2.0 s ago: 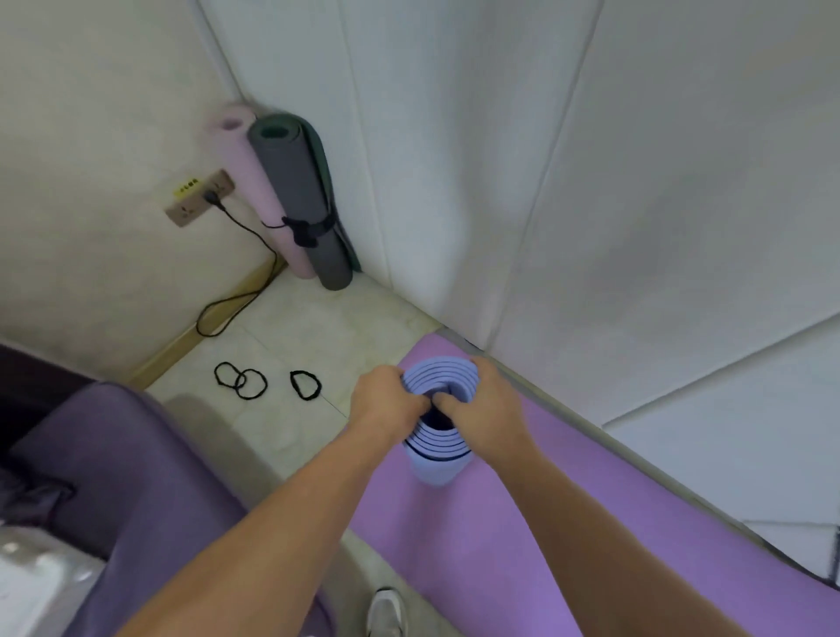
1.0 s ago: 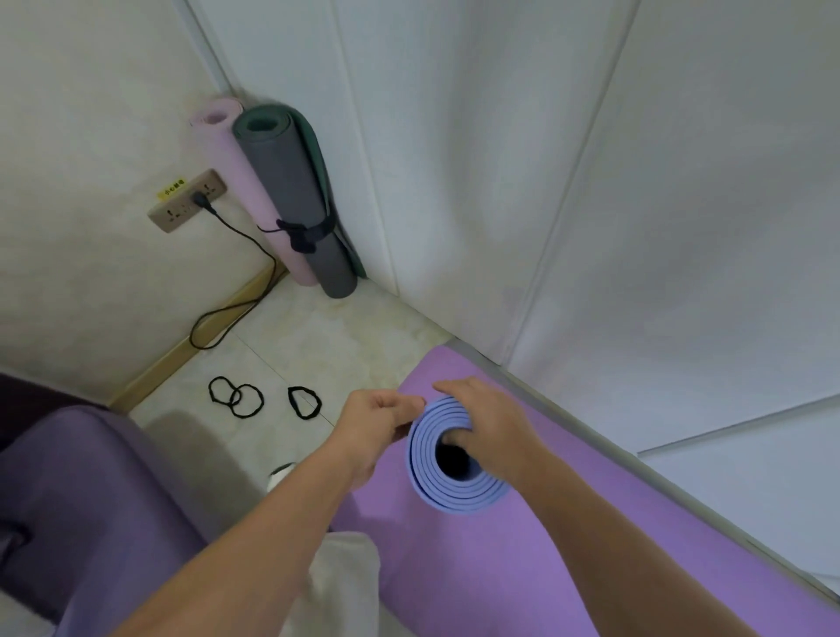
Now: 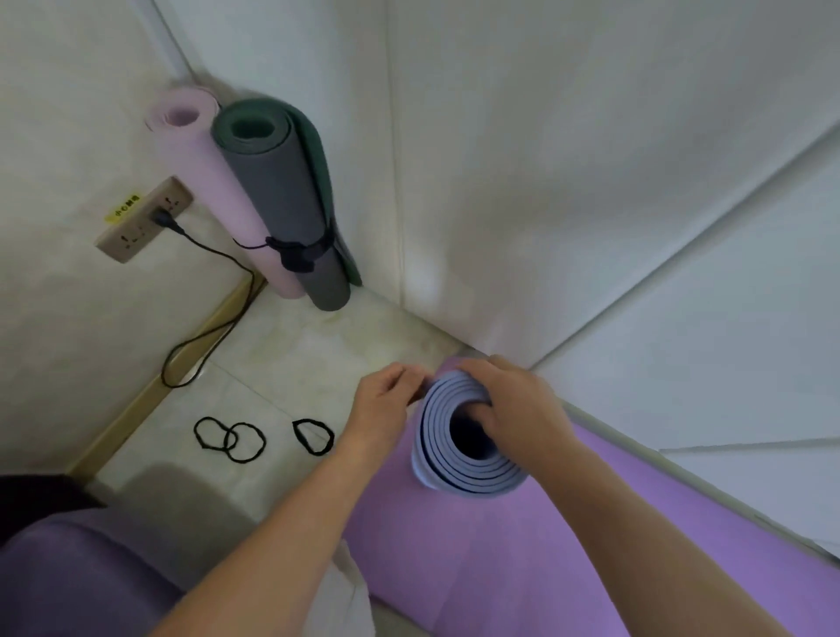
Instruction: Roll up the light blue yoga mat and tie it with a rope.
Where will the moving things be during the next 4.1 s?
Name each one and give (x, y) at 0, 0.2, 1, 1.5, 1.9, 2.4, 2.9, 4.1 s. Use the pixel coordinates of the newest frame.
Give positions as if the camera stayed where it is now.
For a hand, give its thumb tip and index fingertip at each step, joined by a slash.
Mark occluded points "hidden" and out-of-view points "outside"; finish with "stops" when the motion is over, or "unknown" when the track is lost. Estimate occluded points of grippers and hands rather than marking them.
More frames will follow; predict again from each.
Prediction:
light blue yoga mat: (466, 437) (377, 376) (319, 331) (312, 387) (311, 389) (311, 392) (319, 384) (251, 357)
black rope loop: (312, 436) (312, 436) (312, 436) (312, 436) (312, 436) (312, 436) (333, 438) (268, 274)
left hand: (416, 371)/(433, 383) (332, 319)/(350, 327) (288, 334)/(292, 360) (317, 368)/(334, 379) (327, 417)/(323, 407) (327, 464)/(334, 445) (332, 431)/(335, 437) (245, 268)/(258, 253)
right hand: (464, 394)/(453, 359) (377, 338)/(371, 307) (378, 311)/(391, 297) (410, 398)/(410, 390) unknown

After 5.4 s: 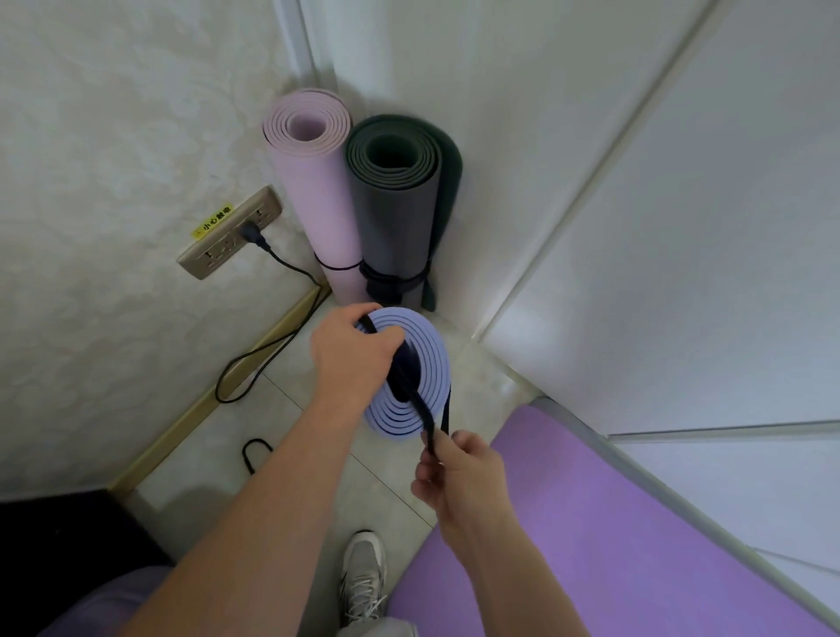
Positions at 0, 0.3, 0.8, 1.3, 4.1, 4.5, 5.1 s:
light blue yoga mat: (411, 374) (408, 369) (408, 375) (401, 382) (372, 398) (376, 387) (406, 345)
black rope loop: (417, 398) (386, 395) (361, 394) (362, 420) (392, 457) (392, 452) (399, 427)
left hand: (395, 332)/(394, 316) (389, 328)/(387, 310) (397, 345)/(386, 321) (363, 377)/(381, 339) (322, 393)/(340, 395) unknown
right hand: (423, 439)/(441, 447) (385, 455)/(398, 460) (385, 426)/(433, 425) (411, 441)/(414, 404) (436, 394)/(435, 401) (434, 404)/(433, 415) (439, 377)/(436, 382)

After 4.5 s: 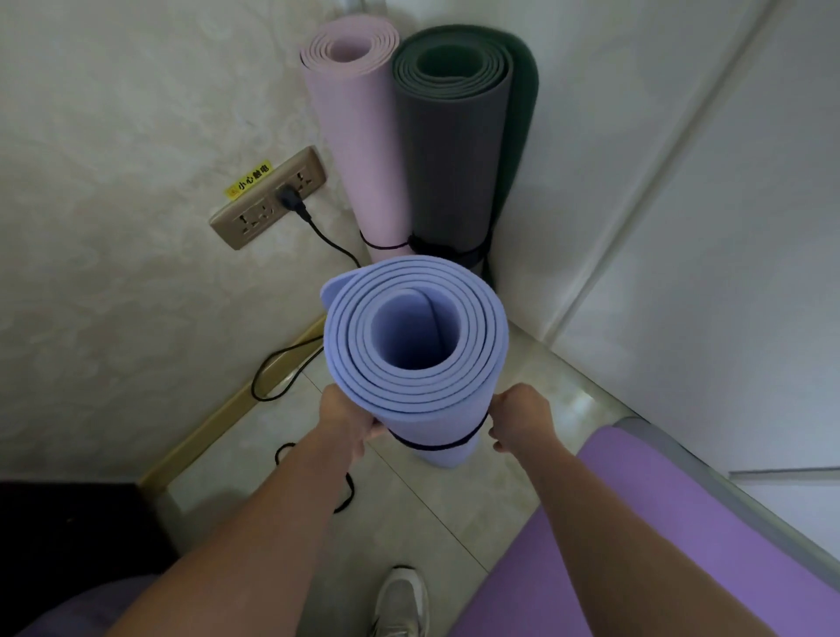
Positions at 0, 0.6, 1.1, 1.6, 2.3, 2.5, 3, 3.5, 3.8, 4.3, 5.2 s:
light blue yoga mat: (423, 374) (461, 325) (486, 323) (481, 318) (490, 342) (462, 332) (316, 208) (335, 225) (338, 242) (350, 258) (322, 229)
black rope loop: (440, 445) (455, 399) (473, 390) (474, 385) (476, 414) (448, 411) (340, 274) (352, 283) (345, 301) (345, 313) (323, 295)
right hand: (496, 400)/(494, 413) (502, 369)/(499, 374) (518, 381)/(508, 380) (511, 382)/(511, 377) (497, 413)/(515, 338) (447, 402)/(482, 328) (394, 307)/(409, 264) (385, 285)/(404, 247) (390, 295)/(420, 251) (359, 277)/(382, 221) (323, 235)/(357, 176)

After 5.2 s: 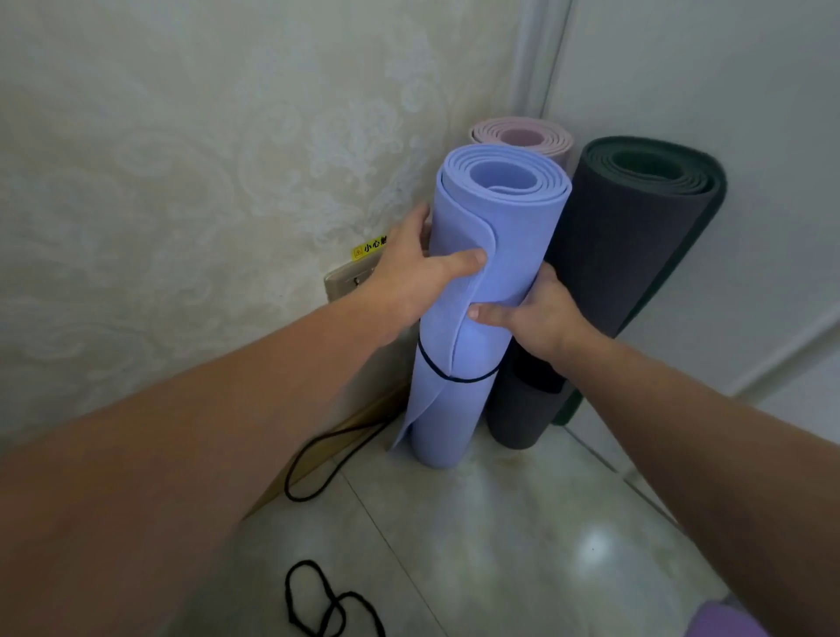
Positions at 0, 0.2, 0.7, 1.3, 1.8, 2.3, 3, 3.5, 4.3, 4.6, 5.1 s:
light blue yoga mat: (472, 302) (465, 302) (475, 301) (538, 400) (557, 403) (612, 518) (629, 498) (712, 588) outside outside outside
black rope loop: (457, 378) (452, 374) (453, 377) (503, 477) (524, 482) (606, 522) outside outside outside outside outside
left hand: (482, 254)/(456, 211) (493, 248)/(434, 189) (487, 271)/(440, 225) (508, 536)/(448, 410) (507, 509)/(453, 440) (441, 593)/(452, 448) (715, 600)/(694, 574) (768, 335)/(759, 361) outside outside outside
right hand: (469, 310)/(508, 255) (478, 302)/(506, 248) (454, 316)/(489, 247) (545, 352)/(594, 345) (611, 350)/(660, 365) (798, 535)/(777, 564) outside/(700, 535) (654, 607)/(720, 561) outside outside outside

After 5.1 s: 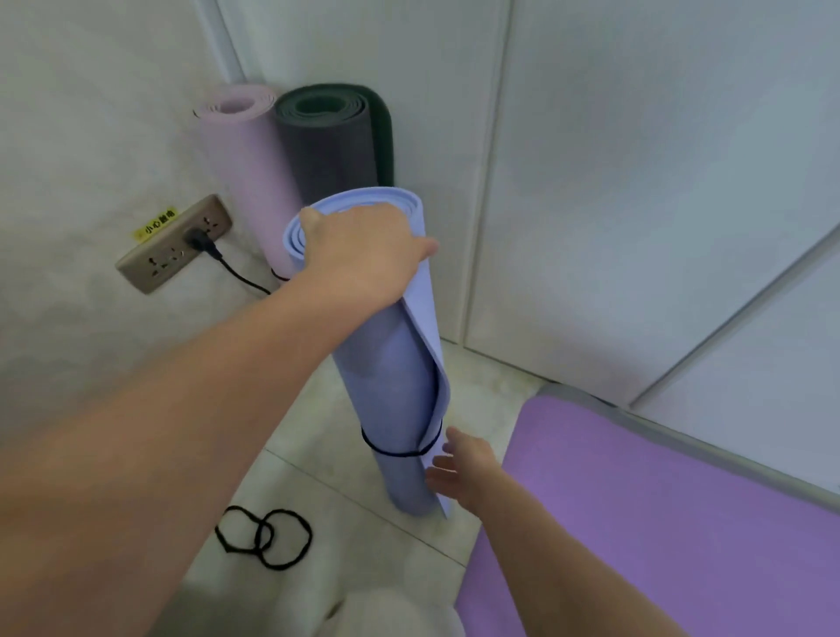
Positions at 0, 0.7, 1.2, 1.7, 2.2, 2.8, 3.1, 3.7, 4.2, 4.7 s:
light blue yoga mat: (391, 368) (380, 368) (387, 367) (377, 369) (376, 347) (376, 329) (384, 340) (278, 283) (257, 284) (293, 278)
black rope loop: (403, 453) (394, 450) (401, 443) (398, 448) (384, 404) (378, 397) (385, 401) (290, 350) (268, 346) (305, 341)
left hand: (425, 226)/(381, 252) (401, 281)/(370, 252) (407, 275)/(391, 259) (406, 259)/(363, 253) (400, 252)/(359, 239) (429, 253)/(374, 180) (408, 288)/(375, 205) (227, 141)/(199, 136) (168, 193)/(174, 163) (217, 199)/(203, 134)
right hand: (441, 435)/(437, 449) (428, 429)/(432, 430) (417, 438)/(432, 441) (424, 447)/(432, 441) (376, 396)/(398, 342) (392, 357)/(418, 291) (361, 346)/(378, 292) (296, 262)/(323, 216) (288, 294)/(304, 263) (259, 265)/(283, 236)

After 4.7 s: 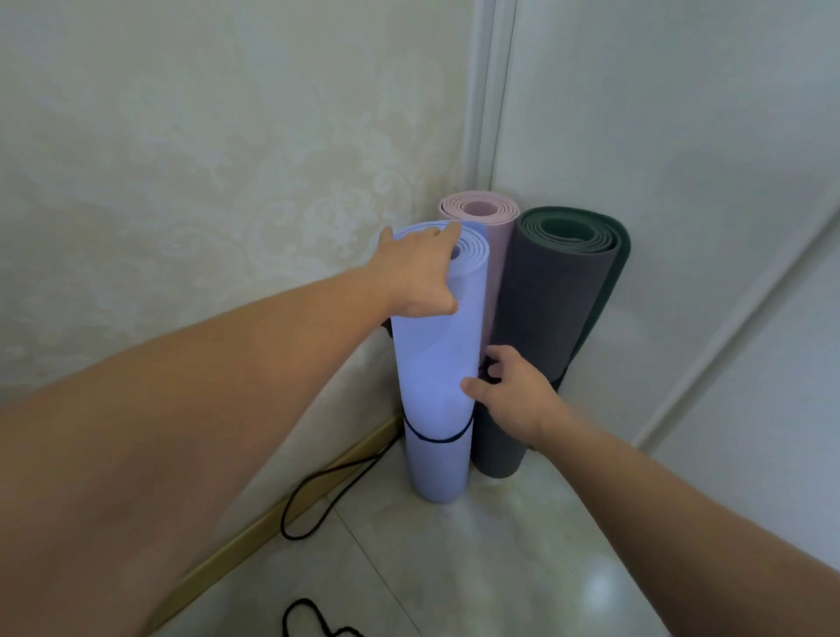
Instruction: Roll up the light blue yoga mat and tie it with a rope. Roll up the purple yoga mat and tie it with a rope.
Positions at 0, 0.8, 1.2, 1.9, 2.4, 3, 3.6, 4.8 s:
light blue yoga mat: (437, 364) (439, 362) (433, 420) (433, 420) (433, 420) (433, 420) hidden hidden
left hand: (448, 301)/(452, 237) (461, 325)/(464, 237) (549, 380)/(548, 283) outside unknown
right hand: (465, 377)/(487, 347) (503, 403)/(525, 375) (543, 441)/(566, 404) outside unknown

